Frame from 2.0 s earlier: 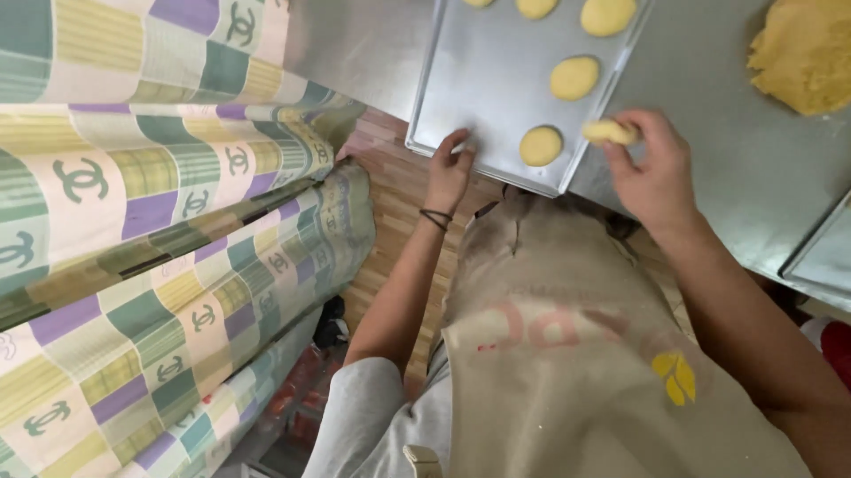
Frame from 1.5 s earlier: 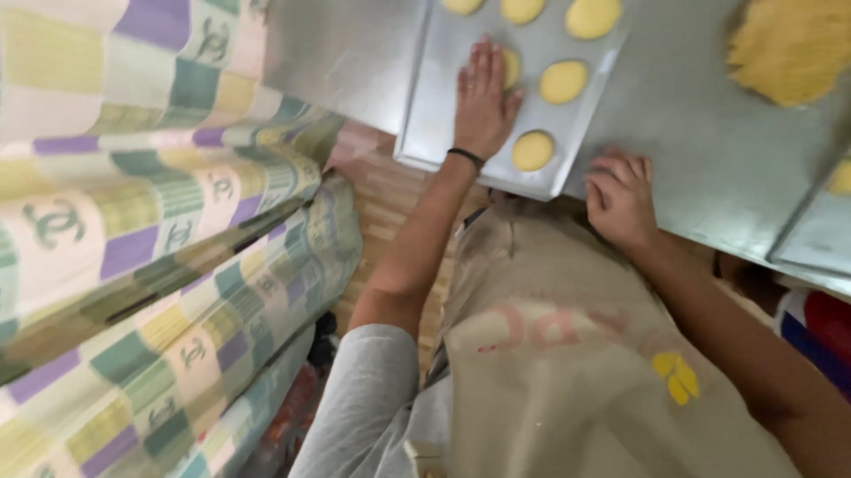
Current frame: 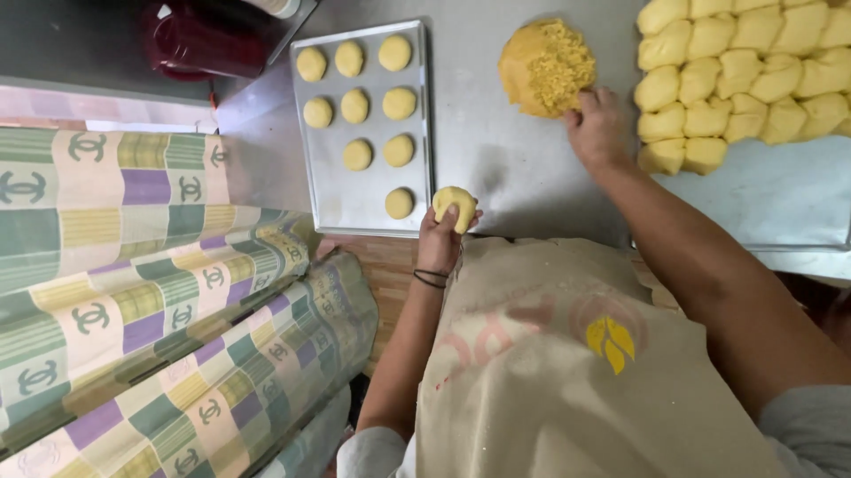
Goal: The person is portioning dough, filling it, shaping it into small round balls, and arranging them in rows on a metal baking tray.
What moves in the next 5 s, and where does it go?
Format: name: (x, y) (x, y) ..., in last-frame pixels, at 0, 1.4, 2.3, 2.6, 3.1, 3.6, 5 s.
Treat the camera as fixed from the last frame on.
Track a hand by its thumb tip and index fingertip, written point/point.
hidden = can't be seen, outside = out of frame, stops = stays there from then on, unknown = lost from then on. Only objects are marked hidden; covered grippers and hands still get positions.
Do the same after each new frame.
yellow dough piece: (455, 207) (439, 164) (445, 199) (493, 211) (524, 212) (479, 230) (518, 202)
pinch of yellow filling: hidden (441, 169) (450, 204) hidden hidden hidden hidden
left hand: (455, 205)/(460, 196) (433, 145)/(449, 138) (453, 192)/(452, 164) (495, 205)/(495, 165) (521, 205)/(534, 178) (481, 203)/(488, 192) (500, 211)/(495, 171)
right hand: (574, 112)/(581, 102) (446, 176)/(442, 155) (459, 195)/(456, 181) (501, 205)/(494, 192) (525, 224)/(537, 195) (489, 225)/(483, 215) (527, 195)/(521, 190)

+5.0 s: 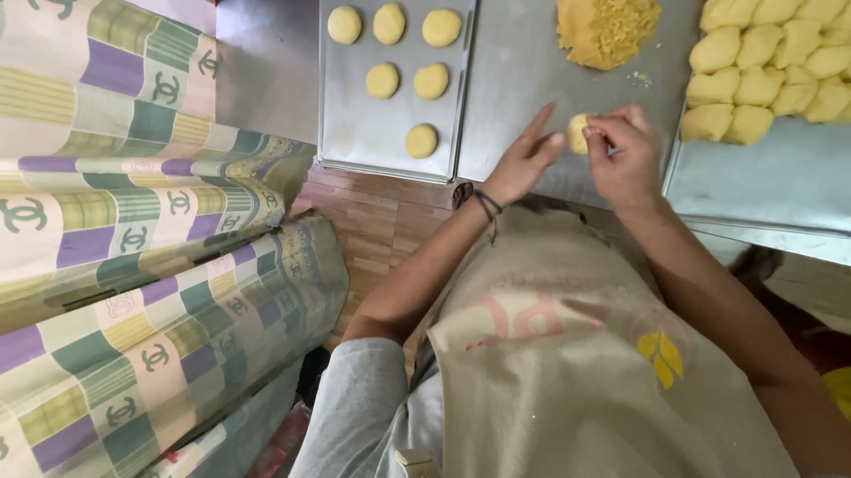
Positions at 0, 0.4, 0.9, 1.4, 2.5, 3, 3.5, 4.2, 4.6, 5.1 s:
yellow dough piece: (580, 133) (573, 159) (479, 136) (329, 78) (341, 83) stops
yellow dough piece: (706, 123) (706, 123) hidden hidden (728, 114) (471, 132) (423, 148) (468, 143) (522, 85) (488, 107)
pinch of yellow filling: hidden hidden hidden hidden hidden hidden hidden outside (537, 70) (493, 111)
left hand: (563, 137)/(553, 102) (455, 187)/(454, 173) (346, 163)/(347, 155) (346, 106)/(313, 79) (636, 145)/(629, 80) (475, 131)/(477, 110) (419, 142)/(421, 130) (471, 129)/(468, 124) (509, 65)/(524, 69) (496, 103)/(500, 71)
right hand: (591, 126)/(585, 121) (584, 113)/(595, 97) (480, 137)/(488, 120) (379, 139)/(378, 139) (723, 118)/(758, 96) (609, 8)/outside outside outside (545, 83)/(546, 46) (511, 100)/(519, 72)

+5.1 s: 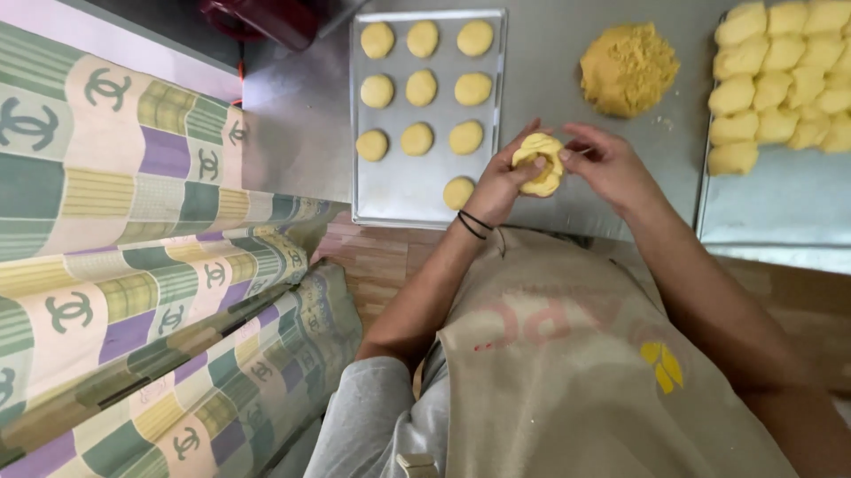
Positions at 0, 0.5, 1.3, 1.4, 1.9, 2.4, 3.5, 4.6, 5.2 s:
yellow dough piece: (539, 163) (567, 167) (668, 177) (687, 180) (673, 184) (657, 176) (548, 209) (418, 187) (418, 187)
yellow dough piece: (731, 158) (731, 158) (731, 158) (731, 158) (731, 158) (731, 158) hidden (727, 153) (584, 199)
left hand: (546, 159)/(545, 129) (584, 186)/(578, 142) (692, 170)/(725, 157) (741, 216)/(761, 165) (694, 200)/(720, 171) (667, 184)/(684, 146) (395, 243)/(388, 233) (515, 193)/(514, 169) (583, 203)/(566, 184)
right hand: (559, 155)/(563, 129) (585, 170)/(586, 159) (722, 218)/(721, 194) (755, 193)/(754, 193) (707, 203)/(710, 191) (700, 209)/(703, 168) (539, 213)/(544, 191) (710, 152)/(740, 152) (686, 67)/(705, 37)

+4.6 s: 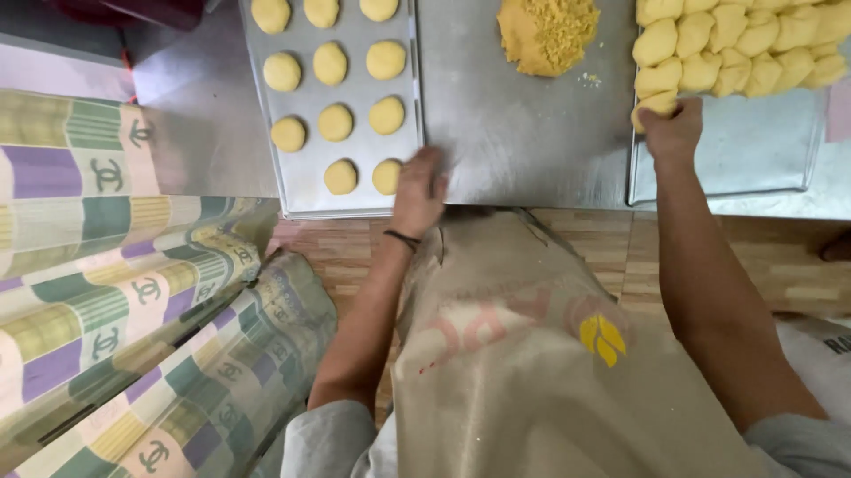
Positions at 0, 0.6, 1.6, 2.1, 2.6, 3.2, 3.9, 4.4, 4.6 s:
yellow dough piece: (654, 110) (511, 179) (497, 182) (457, 164) (468, 123) (469, 153) (630, 162) (648, 176) (624, 170)
pinch of yellow filling: hidden hidden (599, 16) (602, 39) (486, 133) hidden hidden hidden hidden
left hand: (442, 177)/(437, 151) (507, 183)/(493, 162) (488, 180)/(482, 172) (439, 156)/(436, 152) (470, 113)/(465, 92) (484, 154)/(482, 117) (617, 151)/(624, 118) (642, 177)/(682, 141) (626, 147)/(627, 116)
right hand: (641, 109)/(670, 107) (604, 21)/outside (591, 12)/(597, 1) (604, 54)/(603, 23) (477, 145)/(475, 116) (476, 188)/(485, 146) (621, 146)/(632, 127) (634, 165)/(677, 93) (634, 189)/(641, 152)

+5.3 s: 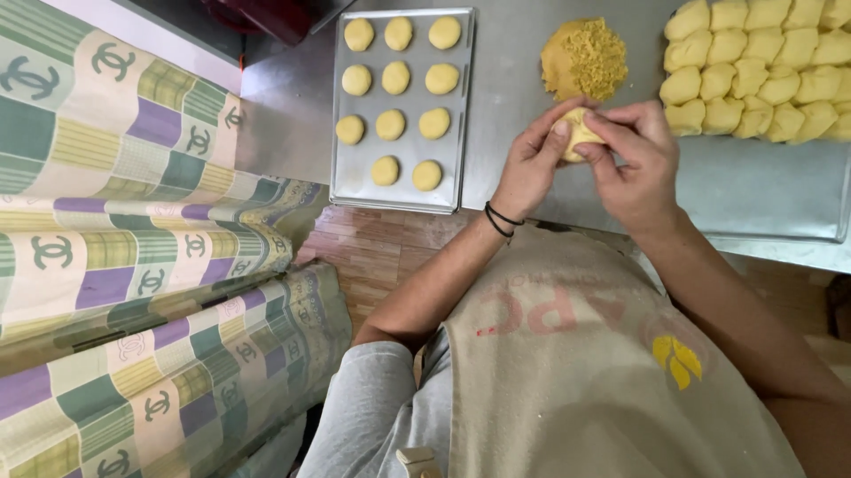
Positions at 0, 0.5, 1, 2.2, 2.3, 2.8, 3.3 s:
yellow dough piece: (580, 134) (578, 142) (588, 188) (588, 188) (367, 166) (349, 171) (349, 171)
left hand: (568, 124)/(583, 97) (564, 112)/(589, 110) (493, 203)/(484, 194) (348, 197)/(330, 182) (355, 178)/(329, 157) (318, 183)/(314, 174) (340, 199)/(338, 187)
right hand: (580, 140)/(589, 111) (589, 135)/(584, 122) (600, 138)/(606, 142) (419, 200)/(413, 201) (472, 205)/(464, 207) (533, 234)/(532, 228) (457, 198)/(461, 196)

